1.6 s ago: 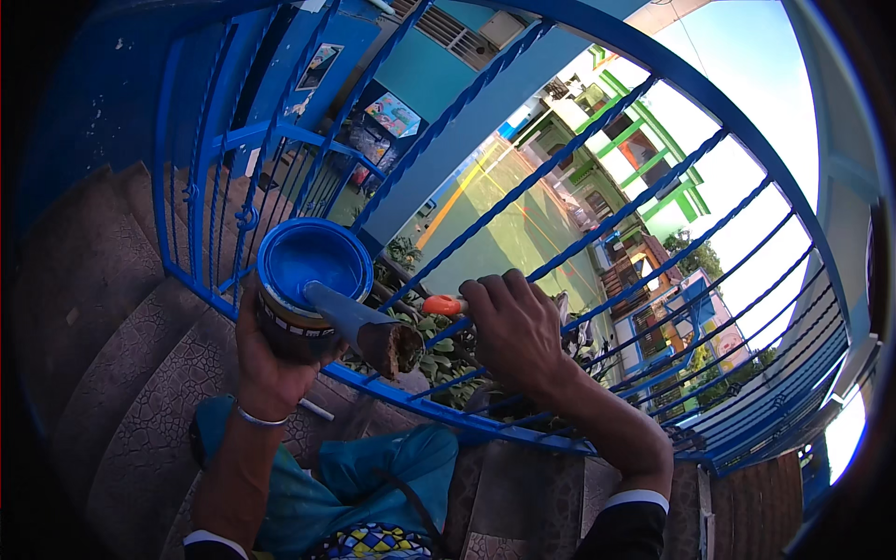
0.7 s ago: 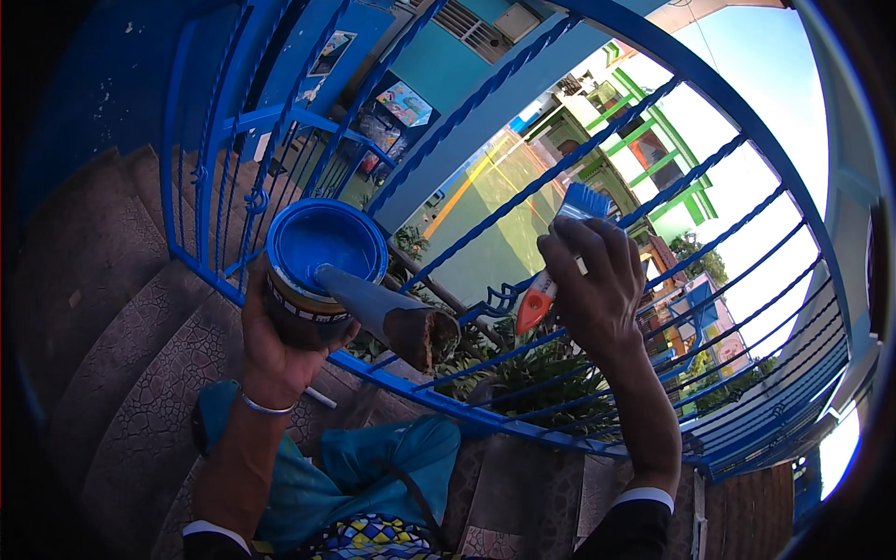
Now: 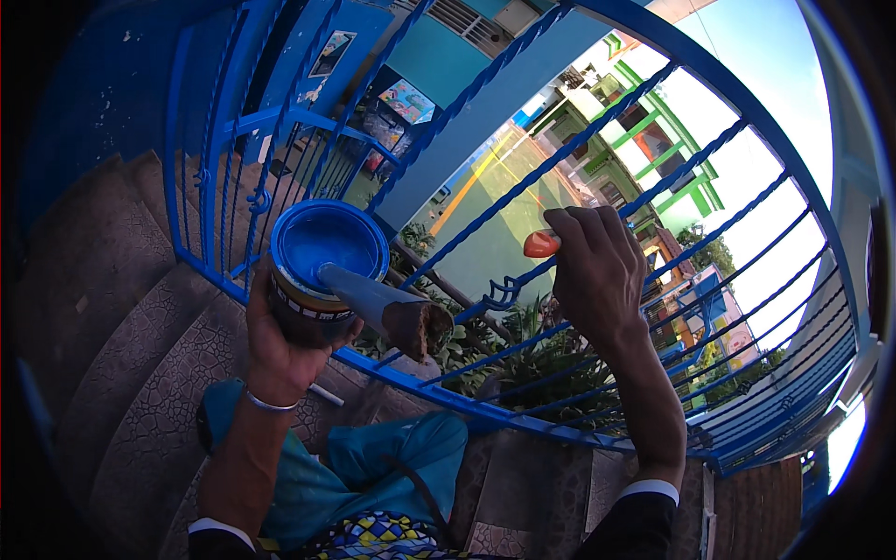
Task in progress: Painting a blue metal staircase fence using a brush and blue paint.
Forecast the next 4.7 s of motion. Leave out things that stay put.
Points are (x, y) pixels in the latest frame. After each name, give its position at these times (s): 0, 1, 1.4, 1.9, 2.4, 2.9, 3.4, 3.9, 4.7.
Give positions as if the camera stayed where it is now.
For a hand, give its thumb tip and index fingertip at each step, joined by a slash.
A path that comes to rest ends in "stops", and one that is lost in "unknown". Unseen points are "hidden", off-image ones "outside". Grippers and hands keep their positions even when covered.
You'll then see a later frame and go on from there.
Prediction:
open can of blue paint with stirring stick: (325, 273) (308, 262) (293, 268) (287, 264) (292, 263) (293, 263) (285, 265) (295, 268) (333, 296)
paintbrush with orange-tipped handle: (563, 241) (490, 273) (501, 293) (533, 351) (559, 342) (620, 294) (530, 329) (632, 300) (432, 208)
left hand: (260, 260)/(314, 249) (257, 263)/(315, 255) (248, 261)/(311, 259) (247, 256)/(309, 256) (256, 253)/(315, 252) (256, 252)/(319, 255) (249, 251)/(308, 253) (256, 255)/(319, 259) (300, 278)/(358, 286)
right hand: (555, 243)/(552, 227) (482, 289)/(482, 275) (506, 303)/(512, 287) (517, 354)/(531, 343) (552, 333)/(563, 334) (620, 291)/(627, 286) (542, 323)/(538, 319) (624, 281)/(634, 282) (427, 238)/(434, 225)

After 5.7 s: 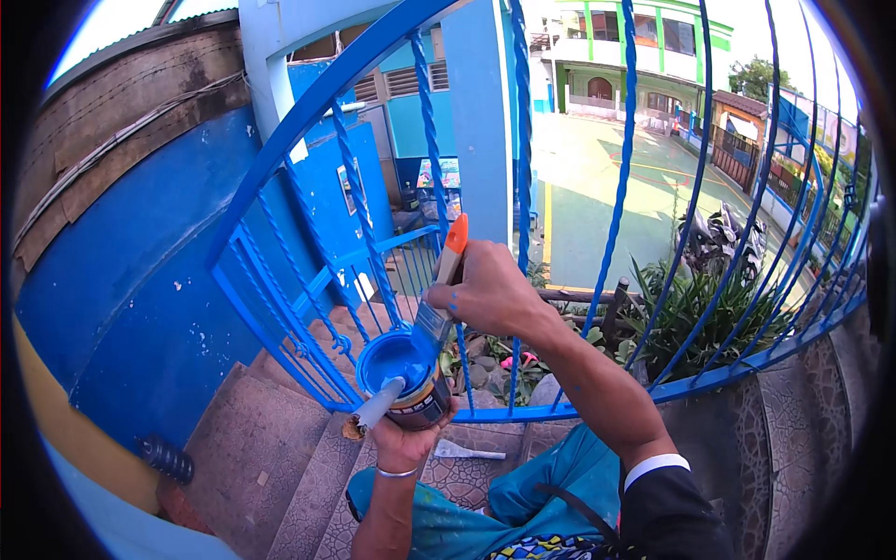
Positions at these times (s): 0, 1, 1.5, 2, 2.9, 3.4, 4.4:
open can of blue paint with stirring stick: (403, 381) (391, 378) (389, 378) (387, 378) stops
paintbrush with orange-tipped handle: (442, 284) (608, 24) (605, 32) (627, 143) (608, 47) (603, 199) (602, 205)
left hand: (366, 385)/(421, 366) (357, 384)/(409, 366) (354, 384)/(405, 365) stops
right hand: (439, 289)/(456, 285) (577, 23)/(593, 5) (577, 33)/(591, 15) (617, 134)/(618, 138) (615, 36)/(607, 45) (600, 184)/(605, 183) (595, 187)/(601, 184)

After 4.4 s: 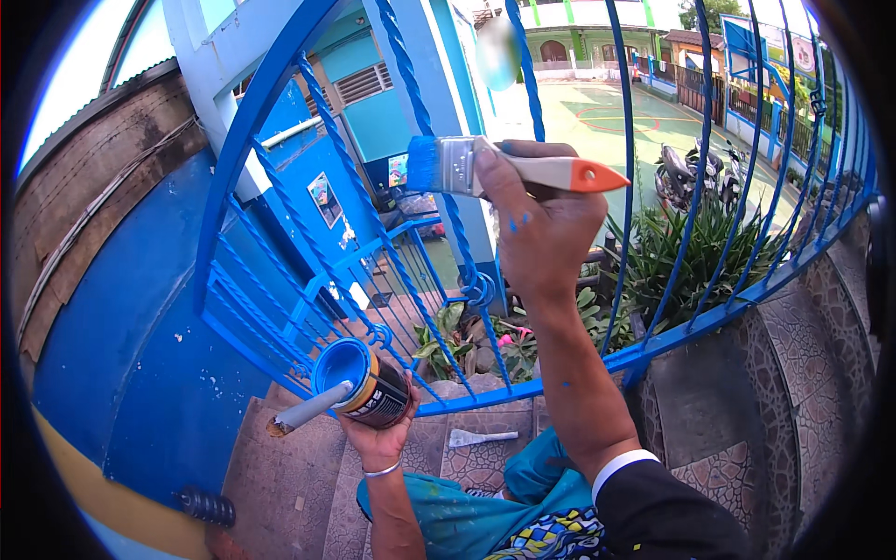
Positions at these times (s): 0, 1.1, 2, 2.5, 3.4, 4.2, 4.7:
open can of blue paint with stirring stick: (363, 384) (364, 384) (360, 386) (354, 381) (319, 416) (296, 430) (300, 429)
paintbrush with orange-tipped handle: (504, 169) (507, 193) (514, 237) (523, 153) (489, 232) (537, 286) (538, 318)
left hand: (334, 394)/(377, 367) (331, 396)/(377, 367) (332, 397)/(373, 369) (326, 392)/(368, 364) (299, 425)/(323, 393) (278, 442)/(298, 410) (285, 436)/(308, 407)
right hand: (488, 154)/(500, 149) (507, 181)/(519, 168) (510, 222)/(515, 220) (507, 138)/(514, 134) (478, 249)/(486, 225) (520, 299)/(535, 280) (525, 330)/(537, 313)

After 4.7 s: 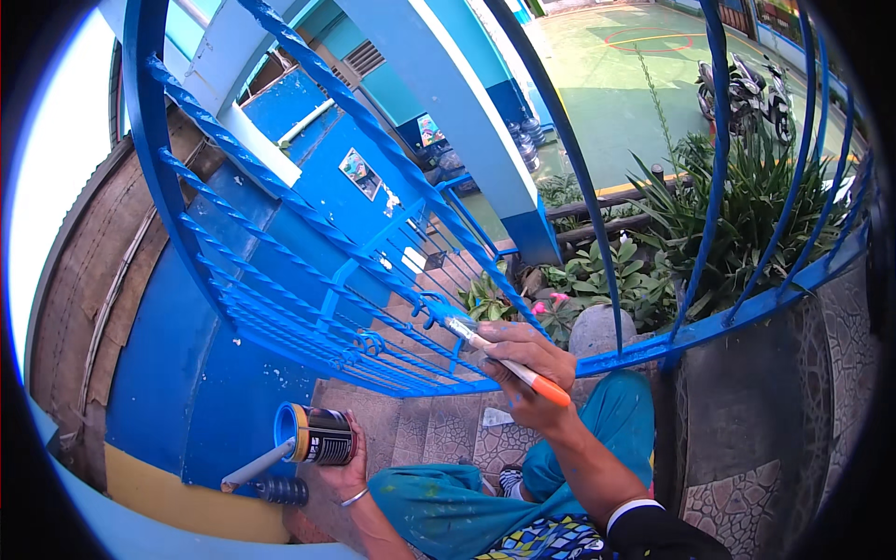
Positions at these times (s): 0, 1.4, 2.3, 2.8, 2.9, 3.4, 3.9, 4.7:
open can of blue paint with stirring stick: (315, 435) (341, 425) (337, 423) (331, 430) stops
paintbrush with orange-tipped handle: (493, 350) (519, 334) (575, 317) (486, 240) (473, 243) (489, 245) (500, 266) (509, 296)
left hand: (302, 443)/(321, 414) (326, 433)/(343, 406) (326, 432)/(342, 403) (323, 438)/(333, 411) stops
right hand: (478, 363)/(486, 348) (510, 343)/(518, 326) (569, 329)/(570, 315) (500, 232)/(498, 222) (487, 234)/(482, 223) (498, 248)/(495, 236) (509, 280)/(507, 263) (517, 299)/(513, 279)

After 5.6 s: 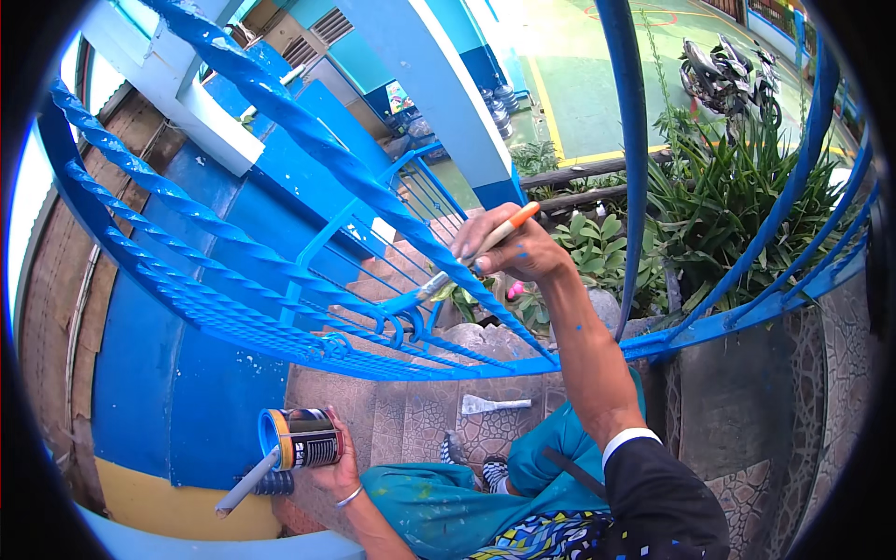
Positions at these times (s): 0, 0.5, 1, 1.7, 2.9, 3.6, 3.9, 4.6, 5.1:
paintbrush with orange-tipped handle: (459, 263) (455, 263) (478, 278) (488, 271) (401, 235) (388, 244) (385, 267) (406, 255) (527, 249)
right hand: (477, 278)/(464, 254) (470, 285)/(458, 265) (500, 297)/(490, 277) (506, 287)/(500, 266) (416, 209)/(410, 205) (395, 217)/(392, 214) (387, 249)/(381, 242) (407, 239)/(407, 224) (528, 257)/(529, 242)

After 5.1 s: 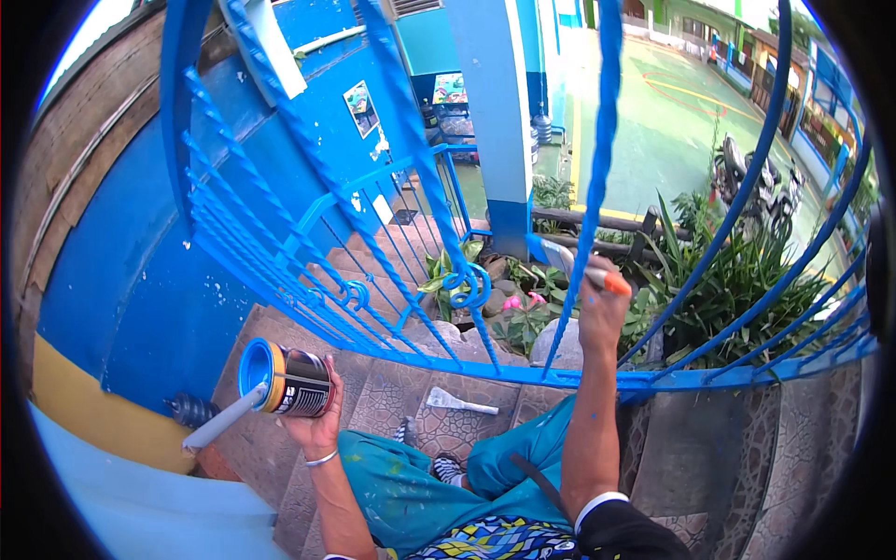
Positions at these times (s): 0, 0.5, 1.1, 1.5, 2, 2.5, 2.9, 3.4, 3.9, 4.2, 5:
open can of blue paint with stirring stick: (287, 381) (291, 371) (303, 334) (298, 341) (293, 346) (296, 343) (294, 346) (302, 344) (300, 345) (302, 346) (330, 341)
paintbrush with orange-tipped handle: (574, 263) (546, 413) (421, 366) (388, 344) (382, 320) (397, 286) (436, 289) (449, 357) (436, 386) (513, 330) (302, 326)
left hand: (273, 385)/(292, 355) (268, 384)/(302, 351) (274, 350)/(313, 317) (273, 355)/(309, 325) (267, 363)/(304, 330) (269, 361)/(304, 327) (271, 363)/(301, 330) (271, 362)/(314, 326) (276, 361)/(308, 329) (272, 365)/(315, 328) (299, 358)/(334, 329)
right hand: (573, 270)/(578, 258) (544, 431)/(548, 428) (419, 370)/(405, 353) (391, 352)/(378, 337) (384, 332)/(381, 321) (403, 297)/(395, 282) (445, 307)/(409, 288) (460, 372)/(435, 362) (445, 392)/(418, 383) (504, 328)/(494, 330) (289, 344)/(308, 276)

